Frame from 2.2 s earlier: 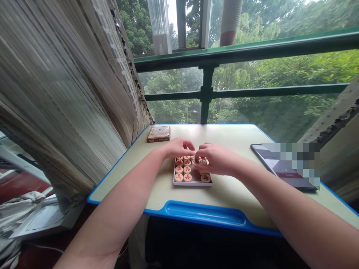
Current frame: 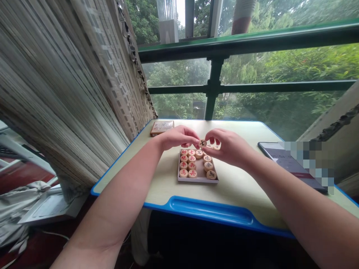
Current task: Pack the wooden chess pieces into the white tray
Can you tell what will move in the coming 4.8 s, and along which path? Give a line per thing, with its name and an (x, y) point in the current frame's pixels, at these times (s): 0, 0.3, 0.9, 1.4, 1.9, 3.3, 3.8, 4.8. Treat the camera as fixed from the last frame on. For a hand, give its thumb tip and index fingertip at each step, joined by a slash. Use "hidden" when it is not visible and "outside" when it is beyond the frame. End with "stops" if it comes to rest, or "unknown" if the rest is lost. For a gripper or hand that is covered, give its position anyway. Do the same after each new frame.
round wooden chess piece: (203, 143) (202, 147) (200, 157) (200, 159) (198, 163) stops
left hand: (200, 143)/(201, 144) (200, 147)/(200, 148) (190, 132)/(188, 134) (191, 136)/(188, 138) (189, 131)/(187, 133) (192, 134)/(188, 138) (192, 131)/(189, 135) (200, 144)/(197, 144)
right hand: (203, 147)/(205, 141) (203, 150)/(202, 146) (198, 159)/(200, 155) (199, 160)/(200, 158) (200, 162)/(200, 165) (196, 155)/(199, 153) (197, 155)/(199, 153) (223, 158)/(221, 154)

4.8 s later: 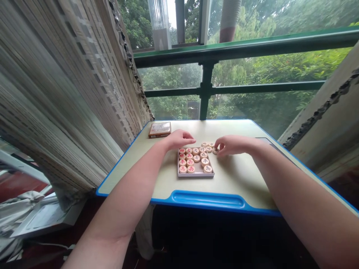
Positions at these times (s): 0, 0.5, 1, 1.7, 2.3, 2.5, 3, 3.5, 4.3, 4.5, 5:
round wooden chess piece: (215, 150) (202, 149) (197, 154) stops
left hand: (197, 142)/(194, 143) (190, 143)/(195, 144) (193, 143)/(195, 144) (196, 143)/(193, 145) (194, 143)/(190, 146) (193, 143)/(189, 145) (193, 139)/(190, 143) (182, 128)/(183, 136) (174, 146)/(180, 143) stops
right hand: (218, 154)/(216, 150) (202, 152)/(200, 149) (197, 156)/(196, 153) (197, 158)/(196, 155) (197, 158)/(196, 154) (196, 158)/(197, 156) (209, 135)/(207, 134) (209, 141)/(206, 142) (216, 146)/(212, 144) (216, 145)/(211, 145) (214, 148)/(210, 145)

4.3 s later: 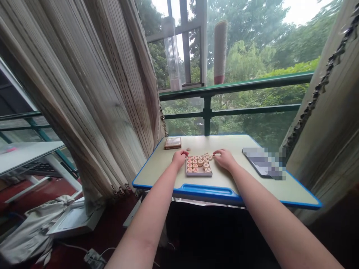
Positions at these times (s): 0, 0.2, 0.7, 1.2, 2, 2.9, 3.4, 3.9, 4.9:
round wooden chess piece: hidden hidden hidden (210, 155) (210, 158) (206, 158) (204, 158) (199, 163) (200, 166)
right hand: (216, 155)/(213, 154) (215, 155)/(212, 155) (214, 157)/(211, 155) (208, 154)/(206, 151) (214, 155)/(211, 156) (205, 160)/(206, 157) (204, 161)/(200, 155) (200, 167)/(198, 164) (199, 168)/(198, 167)

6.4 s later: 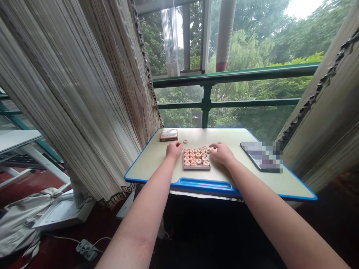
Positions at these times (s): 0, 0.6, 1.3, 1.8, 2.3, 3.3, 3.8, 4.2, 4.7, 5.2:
round wooden chess piece: (209, 150) (210, 152) (200, 156) (199, 159) stops
round wooden chess piece: hidden hidden hidden hidden hidden (209, 150) (211, 150) (212, 151) (206, 154) (201, 161)
right hand: (212, 149)/(209, 148) (208, 152)/(210, 151) (199, 160)/(201, 158) (197, 162)/(200, 159) (198, 162)/(200, 159) (209, 150)/(205, 148) (208, 151)/(208, 149) (211, 153)/(210, 151) (205, 155)/(207, 153) (199, 164)/(203, 162)

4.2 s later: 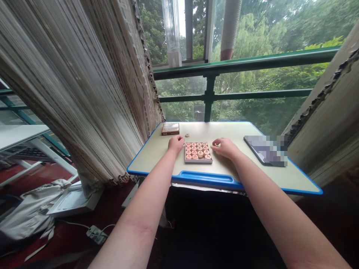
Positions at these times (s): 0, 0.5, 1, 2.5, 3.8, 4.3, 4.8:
round wooden chess piece: (214, 145) (208, 147) (203, 154) (202, 156) (201, 156) (200, 156) (202, 152)
right hand: (213, 146)/(212, 145) (207, 148)/(209, 146) (200, 157)/(205, 155) (202, 153)/(200, 154) (199, 153)/(200, 156) (198, 153)/(201, 158) (201, 150)/(202, 152)

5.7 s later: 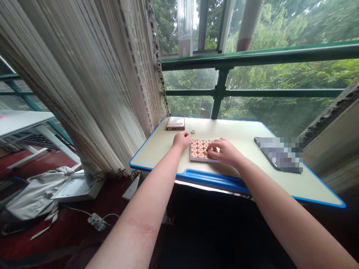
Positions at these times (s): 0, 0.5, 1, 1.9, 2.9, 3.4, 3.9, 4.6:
round wooden chess piece: (192, 132) (192, 132) (192, 132) (192, 132) (192, 132) (193, 133) (198, 129) (208, 133)
left hand: (189, 136)/(190, 138) (189, 136)/(190, 138) (189, 136)/(190, 138) (189, 136)/(191, 137) (190, 132)/(190, 134) (191, 133)/(196, 131) (201, 131)/(199, 127) (212, 134)/(207, 133)
right hand: (209, 151)/(207, 151) (210, 149)/(208, 150) (208, 151)/(208, 151) (216, 136)/(211, 133) (216, 132)/(216, 137) (214, 133)/(215, 140) (214, 132)/(213, 136) (212, 136)/(209, 132)

